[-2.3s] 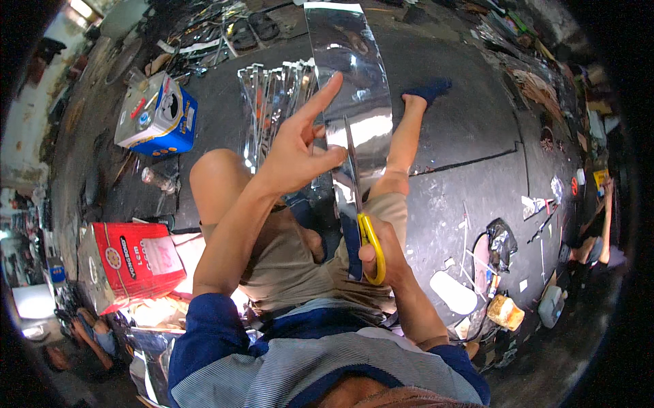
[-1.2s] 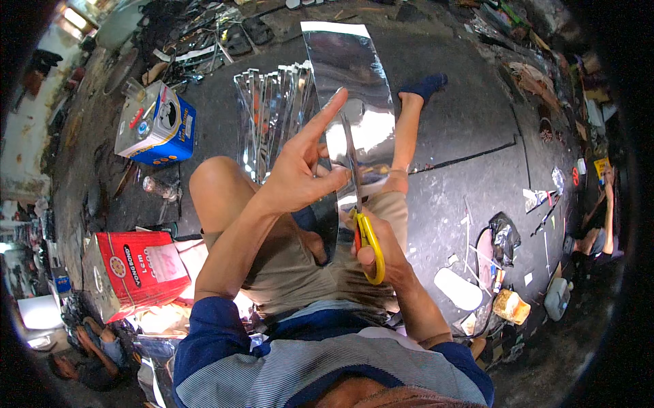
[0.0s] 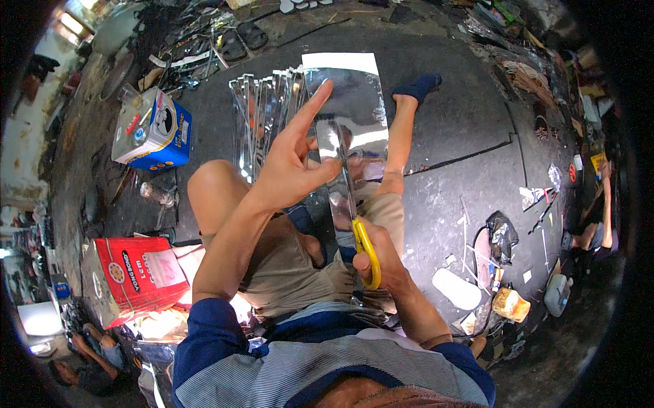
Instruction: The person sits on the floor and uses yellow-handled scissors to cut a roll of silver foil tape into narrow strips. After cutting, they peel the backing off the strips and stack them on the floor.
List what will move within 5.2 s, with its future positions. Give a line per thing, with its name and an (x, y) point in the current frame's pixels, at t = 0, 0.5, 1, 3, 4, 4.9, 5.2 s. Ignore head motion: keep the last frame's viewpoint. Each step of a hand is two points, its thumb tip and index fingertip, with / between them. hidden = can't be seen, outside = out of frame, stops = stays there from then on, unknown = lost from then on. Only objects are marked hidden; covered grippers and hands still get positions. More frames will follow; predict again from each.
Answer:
yellow-handled scissors: (355, 212) (360, 212) (357, 202) (426, 219) (396, 205) (365, 205) (360, 197)
silver foil tape sheet: (356, 128) (356, 132) (366, 136) (372, 150) (371, 127) (351, 103) (351, 109)
narrow silver foil strip: hidden hidden (348, 212) (309, 170) (312, 167) hidden hidden
left hand: (337, 164)/(330, 88) (345, 173)/(335, 98) (341, 156)/(340, 111) (316, 147)/(314, 137) (325, 93)/(336, 82) (344, 133)/(338, 73) (342, 142)/(339, 81)
right hand: (358, 265)/(349, 229) (357, 252)/(344, 227) (351, 248)/(352, 219) (440, 225)/(411, 242) (398, 216)/(380, 235) (354, 246)/(357, 224) (346, 242)/(353, 214)

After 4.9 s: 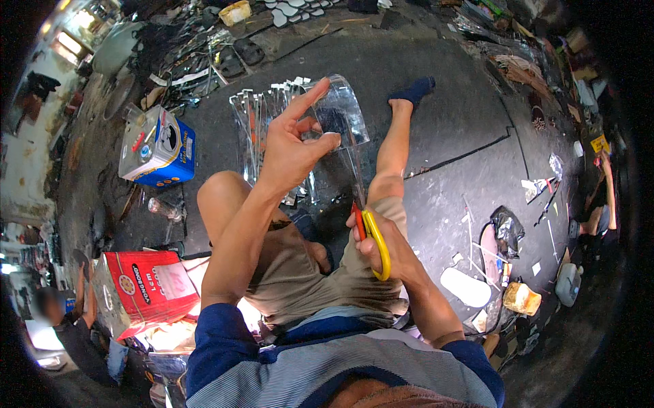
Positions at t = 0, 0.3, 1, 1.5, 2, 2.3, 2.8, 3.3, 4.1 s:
yellow-handled scissors: (363, 207) (357, 199) (357, 203) (354, 215) (358, 211) (361, 222) (367, 219) (356, 213) (358, 217)
silver foil tape sheet: (342, 110) (343, 116) (338, 120) (333, 122) (343, 132) (337, 131) (346, 134) (332, 116) (341, 125)
left hand: (336, 139)/(326, 82) (335, 147)/(328, 90) (330, 151)/(322, 93) (325, 145)/(319, 88) (343, 163)/(337, 100) (327, 141)/(316, 82) (342, 166)/(335, 101) (328, 152)/(320, 88) (332, 147)/(325, 89)
right hand: (354, 246)/(357, 226) (345, 243)/(352, 216) (359, 243)/(355, 236) (344, 255)/(353, 241) (361, 243)/(351, 231) (360, 250)/(354, 244) (357, 240)/(350, 229) (361, 259)/(353, 243) (359, 258)/(356, 241)

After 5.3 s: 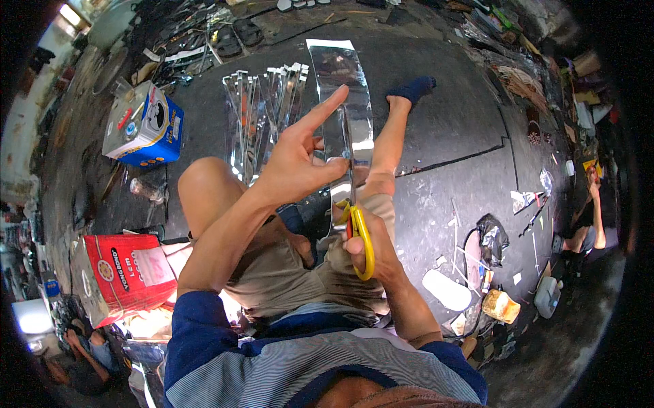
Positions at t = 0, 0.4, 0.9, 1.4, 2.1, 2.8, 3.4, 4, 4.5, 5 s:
yellow-handled scissors: (354, 204) (346, 210) (352, 201) (354, 188) (359, 178) (415, 207) (430, 221) (387, 205) (364, 203) (357, 202)
silver foil tape sheet: (345, 122) (336, 114) (347, 128) (357, 134) (363, 136) (355, 137) (354, 139) (366, 78) (357, 101) (341, 107)
narrow silver foil strip: hidden hidden hidden (332, 198) (339, 200) (291, 130) hidden hidden hidden hidden
left hand: (344, 163)/(345, 91) (328, 131)/(326, 71) (342, 159)/(341, 94) (339, 148)/(336, 86) (346, 160)/(345, 105) (311, 100)/(307, 86) (397, 138)/(390, 135) (358, 77)/(357, 56) (353, 129)/(361, 75) (343, 130)/(347, 76)
right hand: (342, 241)/(337, 213) (348, 247)/(337, 234) (356, 231)/(335, 219) (348, 222)/(338, 207) (360, 204)/(338, 199) (423, 216)/(394, 231) (442, 226)/(411, 241) (387, 222)/(371, 238) (342, 245)/(355, 218) (337, 240)/(352, 230)

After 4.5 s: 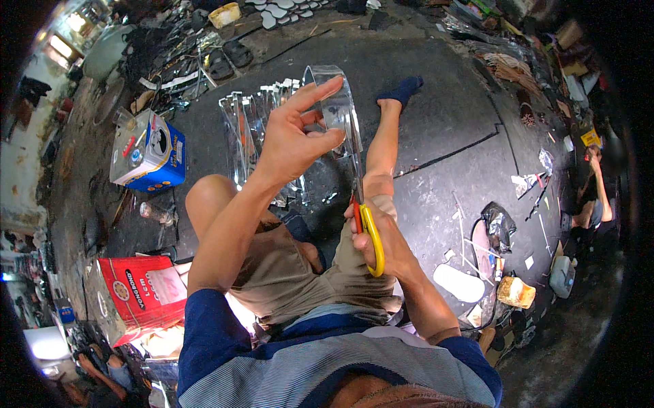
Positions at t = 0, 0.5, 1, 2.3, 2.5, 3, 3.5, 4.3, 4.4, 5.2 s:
yellow-handled scissors: (361, 202) (354, 202) (358, 210) (376, 220) (375, 221) (361, 218) (368, 211) (368, 203) (368, 210) (370, 215)
silver foil tape sheet: (337, 107) (324, 115) (329, 116) (353, 147) (351, 149) (333, 149) (348, 143) (352, 155) (350, 166) (353, 156)
left hand: (340, 133)/(341, 83) (331, 136)/(329, 86) (333, 130)/(328, 81) (357, 163)/(354, 105) (355, 163)/(352, 106) (332, 137)/(339, 99) (347, 154)/(343, 96) (357, 171)/(352, 100) (354, 158)/(344, 90) (360, 166)/(357, 103)
right hand: (343, 243)/(355, 218) (338, 240)/(353, 230) (342, 249)/(354, 239) (359, 238)/(354, 220) (358, 235)/(353, 227) (373, 248)/(351, 249) (368, 235)/(356, 233) (358, 228)/(361, 228) (358, 234)/(361, 228) (354, 235)/(360, 235)

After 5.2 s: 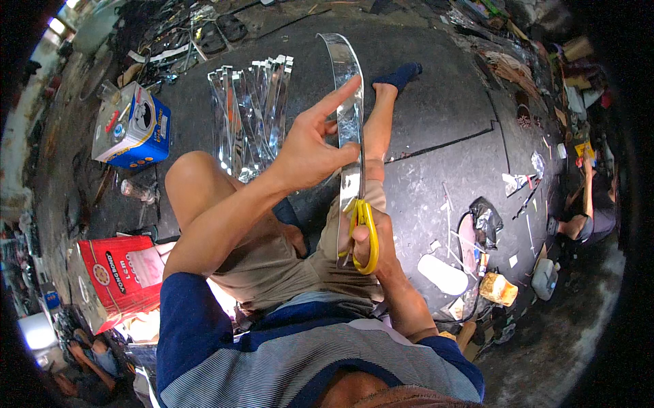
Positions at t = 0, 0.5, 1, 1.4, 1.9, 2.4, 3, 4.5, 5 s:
yellow-handled scissors: (362, 202) (362, 198) (361, 195) (357, 199) (358, 196) (359, 192) (353, 195) (417, 191) (417, 229)
silver foil tape sheet: (350, 138) (351, 129) (349, 134) (345, 130) (345, 136) (349, 133) (339, 138) (255, 75) (175, 107)
left hand: (355, 149)/(357, 82) (352, 147)/(362, 79) (350, 144)/(351, 82) (348, 141)/(352, 79) (346, 141)/(349, 81) (354, 146)/(354, 82) (336, 122)/(334, 68) (249, 60)/(247, 51) (149, 57)/(165, 62)
right hand: (344, 222)/(349, 222) (343, 229)/(347, 212) (346, 224)/(341, 217) (344, 229)/(347, 217) (343, 219)/(346, 226) (349, 226)/(346, 208) (330, 230)/(340, 222) (406, 199)/(415, 210) (403, 232)/(409, 238)

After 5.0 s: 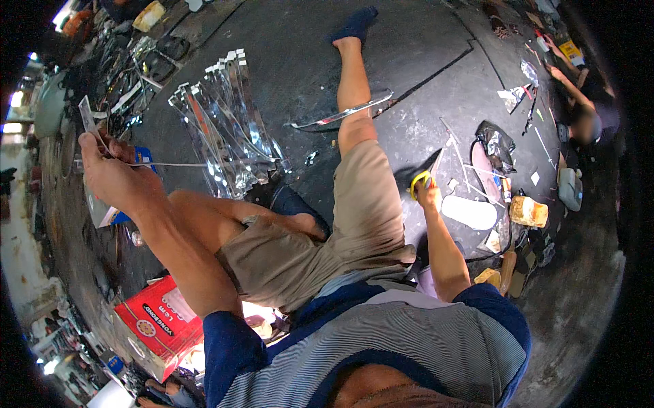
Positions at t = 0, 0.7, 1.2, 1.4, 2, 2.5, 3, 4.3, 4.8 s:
yellow-handled scissors: (429, 173) (400, 205) (400, 205) (400, 205) hidden hidden hidden hidden hidden
silver foil tape sheet: (133, 163) (177, 86) (198, 82) (120, 92) (158, 145) (258, 64) outside (236, 201) (229, 171)
thin foil offcut: (342, 114) (328, 120) (149, 78) (69, 142) hidden hidden hidden hidden hidden
white tape backing strip: hidden hidden hidden hidden hidden hidden hidden (402, 64) (324, 73)
left hand: (87, 135)/(103, 130) (156, 99)/(164, 103) (166, 95)/(169, 102) (114, 105)/(116, 103) (85, 209)/(83, 208) (191, 91)/(197, 99) outside (192, 174)/(197, 169) (232, 116)/(204, 137)
right hand: (416, 180)/(425, 183) (340, 127)/(339, 121) (197, 48)/(194, 36) (131, 12)/(127, 41) (308, 78)/(326, 94) outside outside (410, 20)/(402, 24) (331, 49)/(333, 50)

